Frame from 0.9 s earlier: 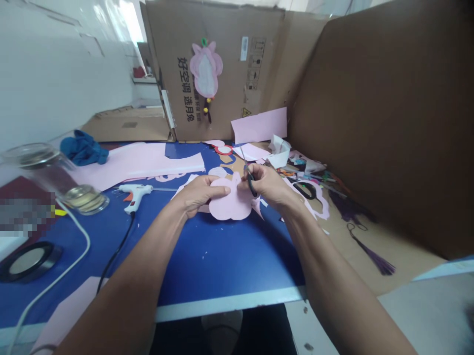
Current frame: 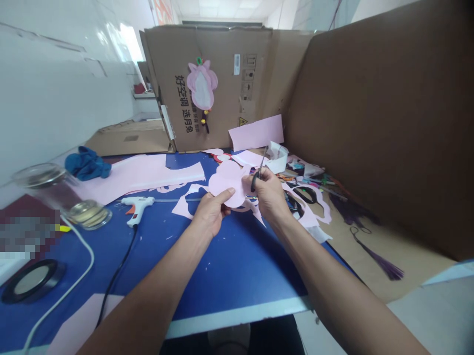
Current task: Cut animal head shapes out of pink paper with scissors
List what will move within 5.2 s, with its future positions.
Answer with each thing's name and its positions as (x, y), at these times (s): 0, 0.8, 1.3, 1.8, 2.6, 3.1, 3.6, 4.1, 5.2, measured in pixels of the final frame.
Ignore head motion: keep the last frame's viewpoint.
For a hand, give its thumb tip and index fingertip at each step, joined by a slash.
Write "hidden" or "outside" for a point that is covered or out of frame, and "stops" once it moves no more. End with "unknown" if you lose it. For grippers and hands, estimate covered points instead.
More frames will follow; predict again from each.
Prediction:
pink paper animal head cutout: (229, 182) (190, 167) (190, 168) (196, 169) stops
black-handled scissors: (258, 173) (235, 186) (227, 194) (227, 199) stops
left hand: (237, 189)/(231, 188) (196, 173)/(192, 168) (197, 173)/(193, 164) (203, 177)/(200, 169) stops
right hand: (246, 177)/(253, 177) (223, 199)/(227, 189) (221, 209)/(220, 201) (223, 213)/(218, 204) stops

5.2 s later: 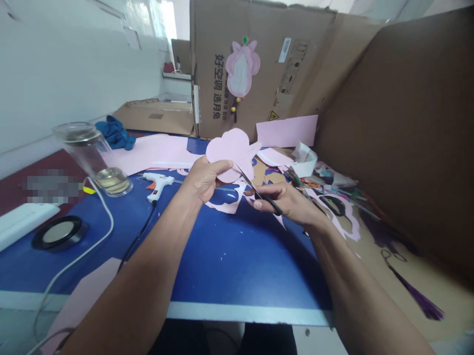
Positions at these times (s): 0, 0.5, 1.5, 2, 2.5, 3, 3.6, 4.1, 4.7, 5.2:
pink paper animal head cutout: (231, 155) (230, 154) (231, 154) (231, 155) (231, 155) (232, 156) (236, 158) (240, 164) (246, 173) (248, 186)
black-handled scissors: (256, 191) (256, 190) (256, 192) (256, 192) (255, 193) (253, 194) (251, 197) (250, 202) (249, 207) (248, 211)
left hand: (236, 165)/(233, 153) (236, 163)/(233, 153) (236, 164)/(233, 154) (232, 159)/(227, 154) (232, 159)/(228, 154) (233, 160)/(228, 155) (234, 161)/(230, 156) (236, 166)/(233, 162) (242, 174)/(239, 169) (245, 185)/(242, 183)
right hand: (251, 205)/(243, 196) (250, 205)/(243, 195) (251, 205)/(243, 196) (250, 205)/(243, 197) (250, 206)/(242, 197) (249, 208)/(241, 199) (248, 212)/(240, 205) (247, 218)/(241, 213) (247, 225)/(239, 218) (248, 231)/(241, 222)

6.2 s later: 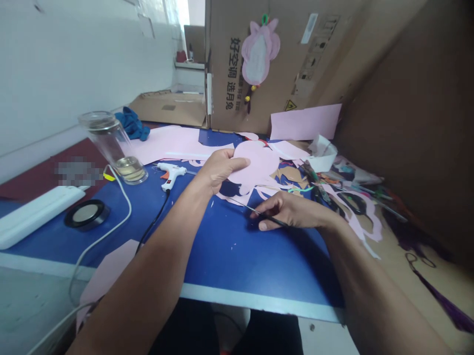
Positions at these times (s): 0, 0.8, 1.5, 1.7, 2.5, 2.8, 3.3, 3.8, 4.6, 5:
pink paper animal head cutout: (255, 165) (236, 146) (242, 146) (244, 148) (242, 159) (257, 177) (255, 182) (260, 191) (274, 172) (238, 131)
black-handled scissors: (261, 214) (261, 213) (295, 155) (296, 157) (290, 164) (298, 160) (297, 163) (284, 171) (311, 158) (281, 164)
left hand: (252, 164)/(249, 161) (230, 144)/(227, 143) (236, 146)/(232, 139) (239, 148)/(235, 142) (239, 155)/(239, 149) (255, 173)/(255, 168) (254, 181)/(256, 174) (261, 191)/(265, 186) (272, 183)/(268, 184) (245, 146)/(242, 148)
right hand: (259, 230)/(252, 223) (257, 229)/(249, 220) (291, 158)/(277, 162) (292, 156)/(279, 158) (278, 168)/(276, 162) (283, 168)/(283, 160) (281, 170)/(281, 162) (272, 185)/(271, 169) (294, 163)/(297, 154) (270, 168)/(267, 169)

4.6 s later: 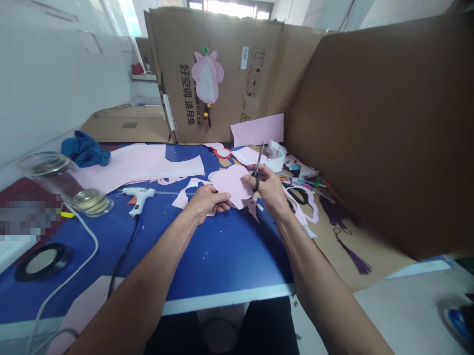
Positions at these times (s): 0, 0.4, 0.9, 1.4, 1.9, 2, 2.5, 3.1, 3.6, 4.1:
pink paper animal head cutout: (232, 185) (195, 157) stops
black-handled scissors: (257, 171) (234, 180) (223, 191) stops
left hand: (232, 195)/(230, 196) (203, 169)/(201, 170) (202, 169)/(197, 168) stops
right hand: (244, 177)/(249, 168) (225, 186)/(226, 184) (214, 196)/(216, 195) stops

